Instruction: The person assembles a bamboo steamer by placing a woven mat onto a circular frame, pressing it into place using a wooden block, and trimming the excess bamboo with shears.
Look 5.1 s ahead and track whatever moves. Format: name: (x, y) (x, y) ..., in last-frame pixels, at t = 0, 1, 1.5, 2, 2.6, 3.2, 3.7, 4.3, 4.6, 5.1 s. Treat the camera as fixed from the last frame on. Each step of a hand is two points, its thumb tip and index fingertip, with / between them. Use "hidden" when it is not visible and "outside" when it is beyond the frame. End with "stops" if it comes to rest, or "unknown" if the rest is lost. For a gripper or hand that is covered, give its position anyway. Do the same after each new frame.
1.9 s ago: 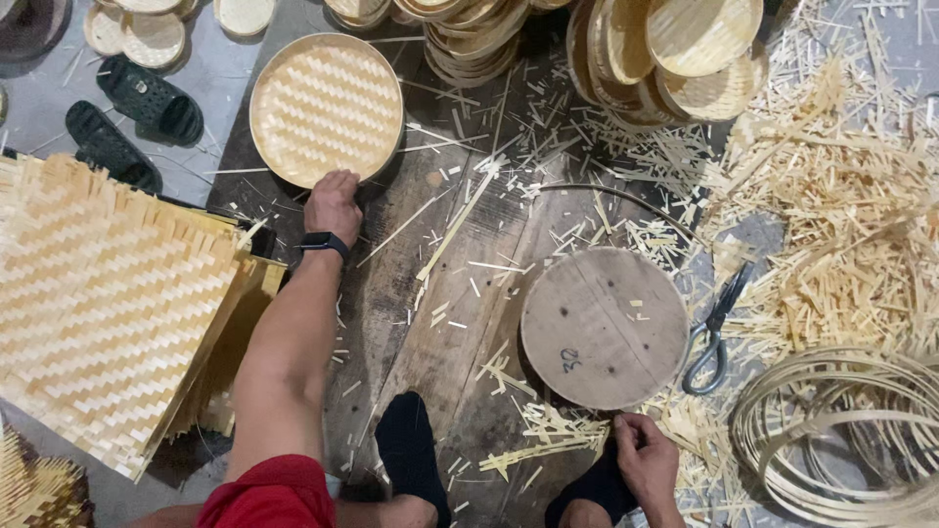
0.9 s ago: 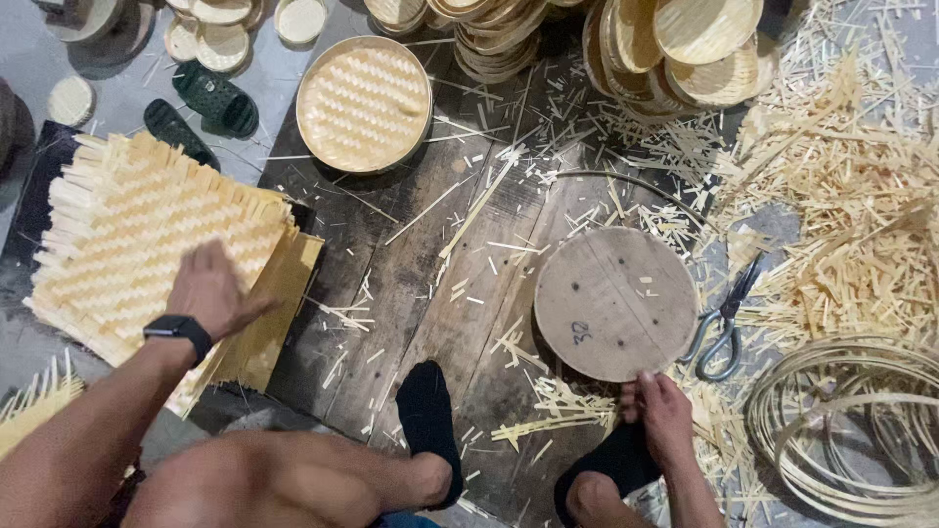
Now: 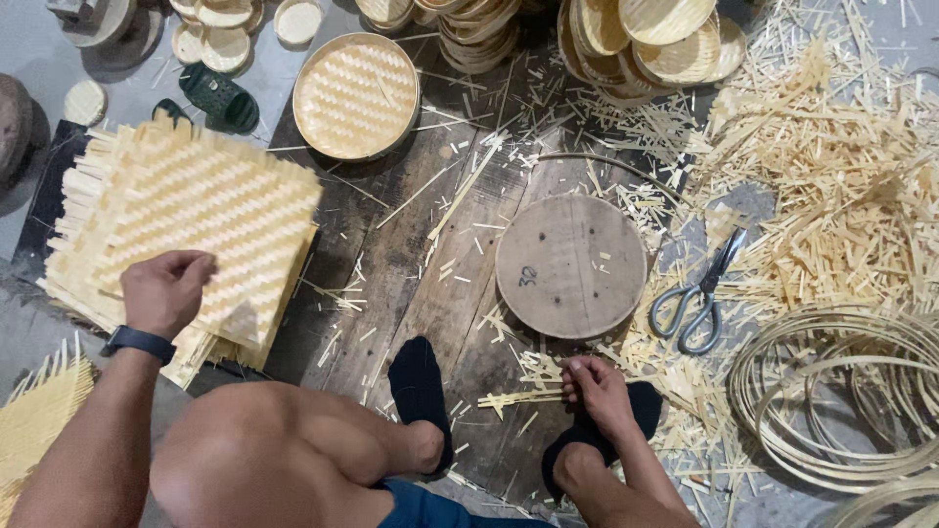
woven bamboo mat: (208, 232) (584, 277) (578, 276) (578, 271) (592, 264) (588, 263) (579, 260) (589, 259) stops
bamboo hoop: hidden hidden hidden hidden hidden hidden hidden outside (853, 275) (703, 389)
left hand: (212, 258)/(211, 254) (528, 353)/(558, 331) (514, 259)/(505, 252) (517, 257)/(506, 248) (538, 323)/(572, 290) (549, 340)/(578, 292) (541, 340)/(571, 295) (634, 313)/(633, 273) (732, 325)/(745, 298) (654, 225)/(667, 278)
right hand: (572, 362)/(561, 366) (674, 316)/(650, 317) (639, 312)/(642, 308) (639, 314)/(645, 311) (643, 312)/(650, 311) (642, 309)/(649, 311) (687, 327)/(713, 334) (838, 377)/(841, 378) (759, 328)/(756, 329) (669, 293)/(690, 275)

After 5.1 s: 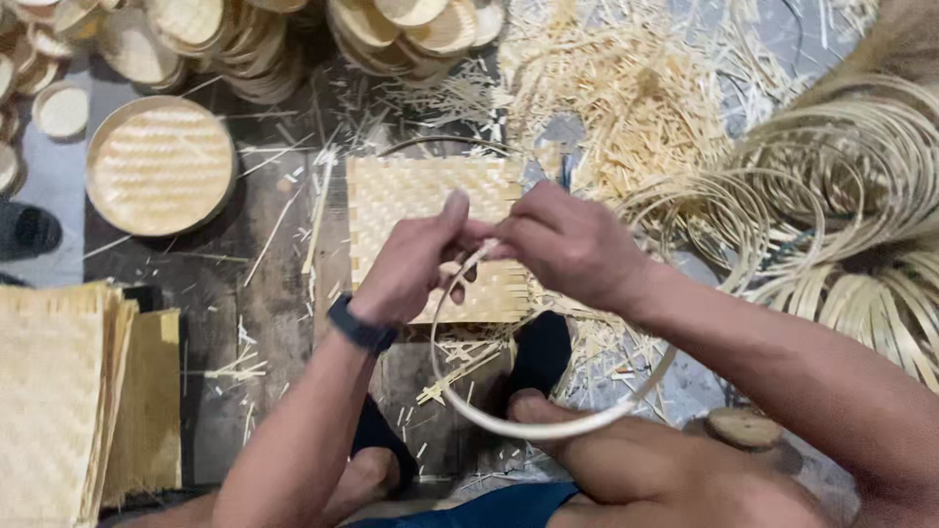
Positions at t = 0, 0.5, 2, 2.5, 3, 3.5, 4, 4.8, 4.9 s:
bamboo hoop: (555, 326) (529, 329) (444, 229) (449, 254) (445, 253) (448, 257) (447, 257) (453, 248) (453, 246)
left hand: (458, 196)/(495, 237) (408, 187)/(431, 253) (336, 206)/(351, 230) (377, 257)/(370, 248) (375, 252)/(369, 246) (378, 259)/(371, 255) (379, 260)/(371, 257) (443, 176)/(442, 178) (443, 174)/(443, 175)
right hand: (493, 255)/(502, 232) (445, 251)/(446, 238) (555, 190)/(526, 207) (519, 250)/(522, 231) (515, 248)/(522, 240) (515, 252)/(524, 244) (519, 254)/(525, 249) (424, 322)/(425, 267) (433, 322)/(426, 268)

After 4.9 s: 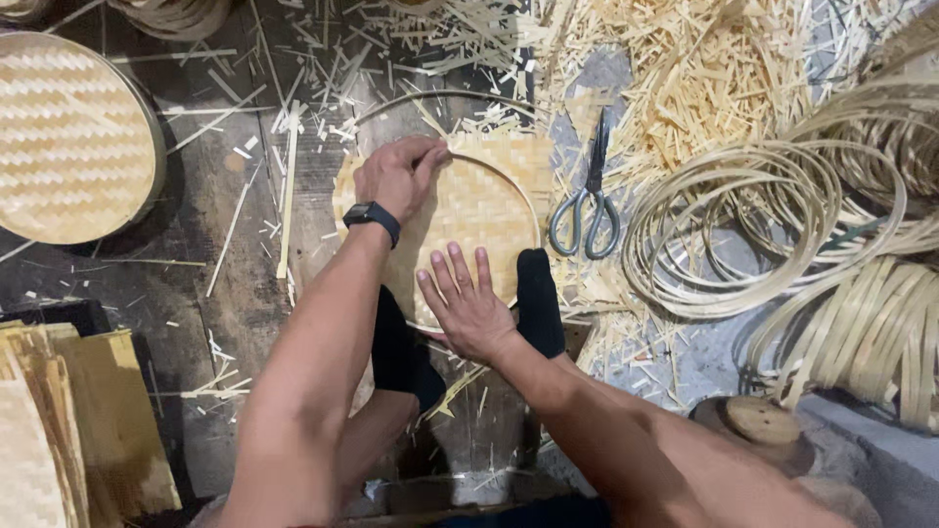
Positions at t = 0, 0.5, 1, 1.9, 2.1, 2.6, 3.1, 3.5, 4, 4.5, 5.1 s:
woven bamboo mat: (455, 235) (452, 234) (452, 231) (459, 234) (450, 238) (442, 234) (446, 246) (448, 247) (438, 241) (438, 223) (464, 223)
bamboo hoop: (456, 243) (450, 239) (451, 235) (459, 236) (453, 240) (444, 236) (446, 248) (448, 248) (438, 242) (438, 225) (464, 229)
left hand: (441, 149)/(439, 147) (440, 143)/(439, 140) (451, 135)/(435, 154) (391, 133)/(378, 114) (378, 178)/(382, 193) (397, 176)/(372, 160) (423, 195)/(387, 161) (413, 304)/(428, 247) (325, 279)/(280, 247) (340, 235)/(344, 240) (320, 221)/(355, 207)
right hand: (433, 332)/(423, 271) (428, 329)/(427, 265) (475, 150)/(473, 144) (406, 139)/(424, 143) (390, 146)/(421, 160) (479, 127)/(483, 140) (476, 171)/(496, 170) (490, 310)/(469, 263) (610, 288)/(627, 256) (514, 242)/(528, 225) (574, 202)/(554, 193)

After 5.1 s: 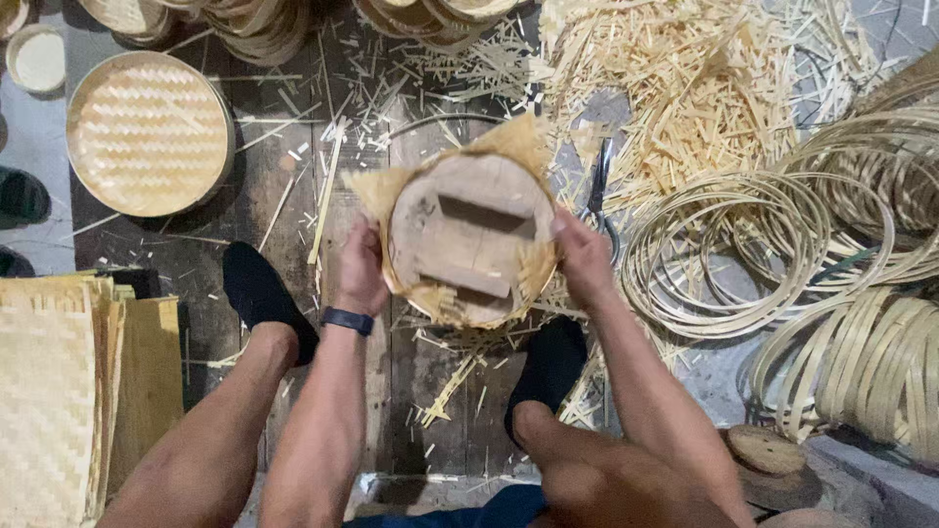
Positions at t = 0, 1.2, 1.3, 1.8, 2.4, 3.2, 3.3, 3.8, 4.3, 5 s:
round wooden mold block: (469, 238) (464, 233) (456, 245) (445, 255) (453, 254) (460, 255) stops
woven bamboo mat: (469, 232) (464, 230) (458, 242) (448, 255) (456, 254) (461, 255) (462, 256) (459, 259) (467, 253) (460, 259)
bamboo hoop: (469, 238) (459, 236) (454, 247) (443, 256) (453, 255) (460, 256) stops
metal shears: (596, 205) (586, 247) (580, 246) (512, 251) (552, 267) (552, 242) (552, 237) (531, 225) (537, 223) (553, 229)
left hand: (349, 220)/(380, 212) (500, 255)/(433, 189) (496, 265)/(437, 195) (490, 284)/(434, 208) (497, 271)/(430, 211) (495, 286)/(442, 212) (495, 287)/(445, 212) (482, 303)/(461, 211) (518, 281)/(434, 225) (501, 296)/(443, 217)
right hand: (566, 219)/(552, 213) (573, 270)/(596, 276) (567, 270)/(590, 269) (492, 248)/(504, 264) (554, 285)/(581, 272) (562, 262)/(587, 254) (559, 253)/(587, 241) (550, 240)/(571, 217) (583, 234)/(581, 208) (586, 233)/(589, 223)

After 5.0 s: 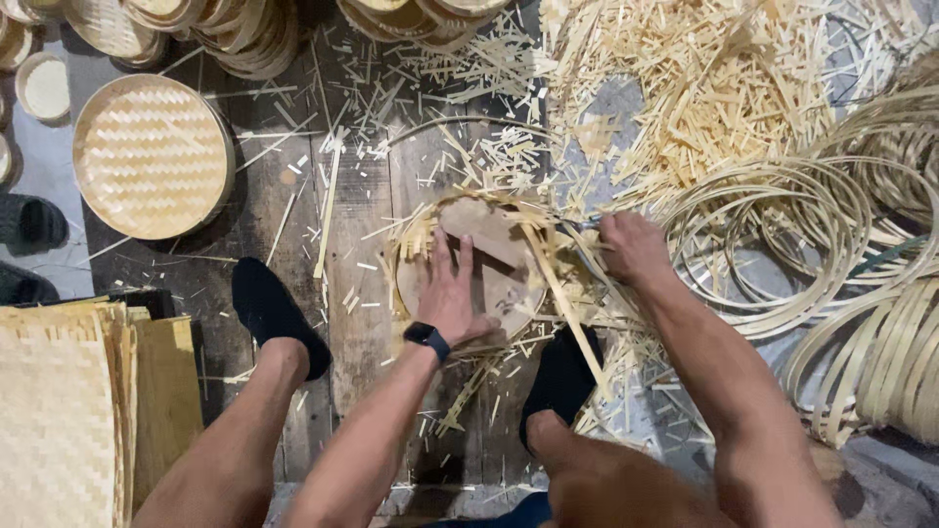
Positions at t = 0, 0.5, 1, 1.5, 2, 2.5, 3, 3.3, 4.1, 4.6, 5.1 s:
metal shears: (569, 230) (572, 228) (564, 230) (557, 227) (561, 222) (549, 217) (532, 213) (551, 224) (551, 231) (551, 228) (562, 226)
left hand: (513, 307)/(450, 227) (520, 266)/(461, 228) (523, 291)/(482, 232) (510, 305)/(494, 233) (498, 300)/(501, 248) (487, 310)/(508, 269) (479, 308)/(503, 286) (502, 273)/(453, 241) (515, 245)/(437, 229) (520, 261)/(454, 218) (520, 287)/(476, 220)
right hand: (604, 234)/(608, 223) (616, 237)/(616, 233) (591, 250)/(608, 222) (586, 248)/(598, 220) (584, 246)/(597, 219) (574, 241)/(592, 216) (559, 230)/(578, 199) (578, 244)/(596, 230) (574, 245)/(599, 231) (567, 248)/(597, 234) (584, 239)/(599, 230)

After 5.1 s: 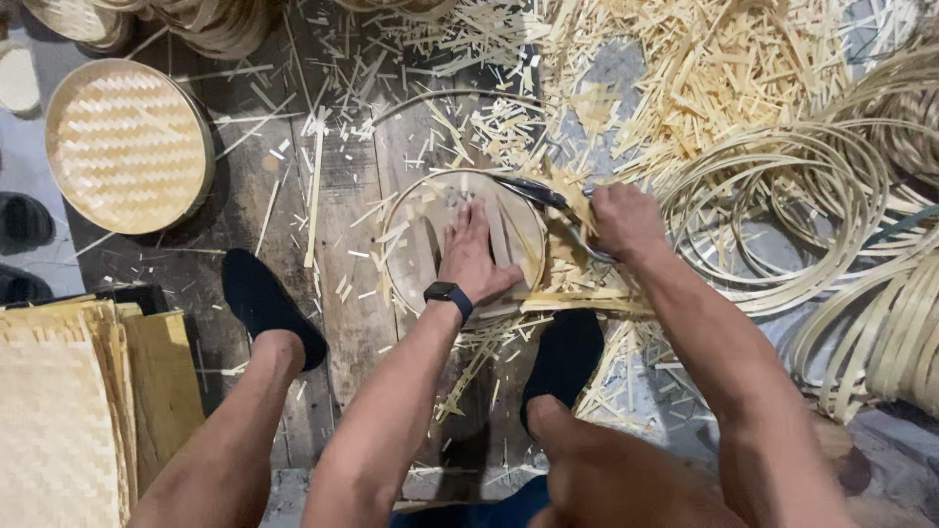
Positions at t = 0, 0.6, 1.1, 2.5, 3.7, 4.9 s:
round wooden mold block: (464, 248) (461, 247) (459, 240) (469, 257) (475, 268) (482, 276)
bamboo hoop: (464, 248) (461, 247) (459, 240) (469, 257) (475, 268) (482, 276)
metal shears: (563, 205) (568, 183) (615, 215) (548, 210) (566, 188) (607, 162)
left hand: (519, 271)/(473, 201) (515, 273)/(491, 209) (494, 301)/(489, 275) (521, 269)/(484, 221) (480, 325)/(506, 293) (447, 176)/(445, 181)
right hand: (587, 219)/(603, 209) (593, 205)/(599, 200) (605, 247)/(628, 256) (566, 230)/(598, 206) (587, 213)/(613, 204) (550, 256)/(564, 251)

